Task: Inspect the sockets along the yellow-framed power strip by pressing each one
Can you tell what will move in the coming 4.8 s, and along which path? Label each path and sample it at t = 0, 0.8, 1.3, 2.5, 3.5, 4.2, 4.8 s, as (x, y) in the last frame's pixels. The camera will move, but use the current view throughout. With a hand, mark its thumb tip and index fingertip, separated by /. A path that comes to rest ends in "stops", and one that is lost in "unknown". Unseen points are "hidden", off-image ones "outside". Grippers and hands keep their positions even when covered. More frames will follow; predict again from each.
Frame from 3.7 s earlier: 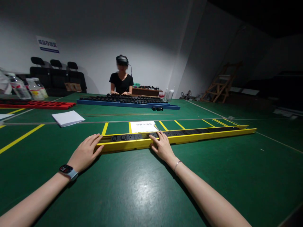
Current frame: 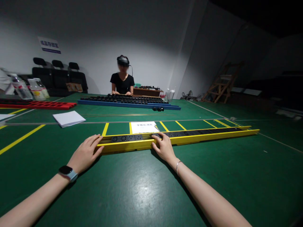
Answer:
right hand: (154, 143)/(153, 136) (153, 144)/(152, 137) (150, 147)/(146, 139) (141, 153)/(135, 142) (144, 148)/(140, 139) (147, 144)/(143, 140) (148, 146)/(145, 136)

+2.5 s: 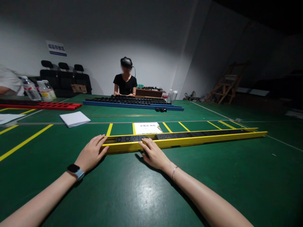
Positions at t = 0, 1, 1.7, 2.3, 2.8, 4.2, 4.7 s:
right hand: (145, 154)/(139, 143) (147, 148)/(143, 140) (150, 145)/(147, 141) (151, 147)/(148, 137) stops

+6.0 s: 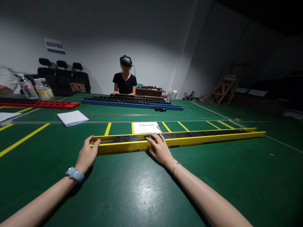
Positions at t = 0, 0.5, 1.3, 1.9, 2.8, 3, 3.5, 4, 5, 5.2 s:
yellow-framed power strip: (179, 139) (180, 139) (187, 138) stops
left hand: (99, 138)/(94, 136) (100, 140)/(100, 134) (117, 154)/(119, 140) (115, 153)/(118, 142) stops
right hand: (151, 146)/(147, 139) (148, 146)/(144, 139) (148, 148)/(143, 139) (149, 146)/(146, 140) (150, 147)/(148, 139) (151, 147)/(149, 139) (154, 146)/(152, 138) (153, 145)/(153, 138) (159, 146)/(154, 138) (158, 146)/(154, 138)

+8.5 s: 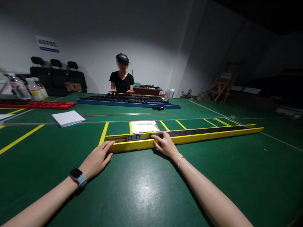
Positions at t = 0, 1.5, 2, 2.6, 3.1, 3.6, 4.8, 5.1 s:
right hand: (156, 142)/(153, 136) (145, 153)/(139, 142) (146, 148)/(143, 139) (147, 148)/(145, 138) (147, 147)/(146, 138) (147, 147)/(146, 137) (142, 154)/(136, 143) (143, 151)/(138, 139)

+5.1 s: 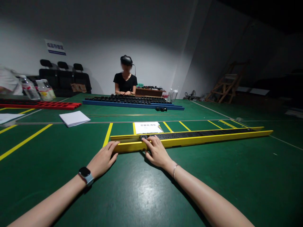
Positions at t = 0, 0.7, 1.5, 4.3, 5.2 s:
yellow-framed power strip: (190, 138) (190, 138) (192, 143) (59, 167) (78, 156)
left hand: (117, 153)/(120, 143) (118, 153)/(120, 143) (114, 152)/(114, 154) (71, 148)/(67, 143) (95, 147)/(96, 142)
right hand: (147, 152)/(142, 140) (146, 149)/(145, 139) (165, 139)/(165, 139) (133, 142)/(139, 142) (170, 138)/(170, 139)

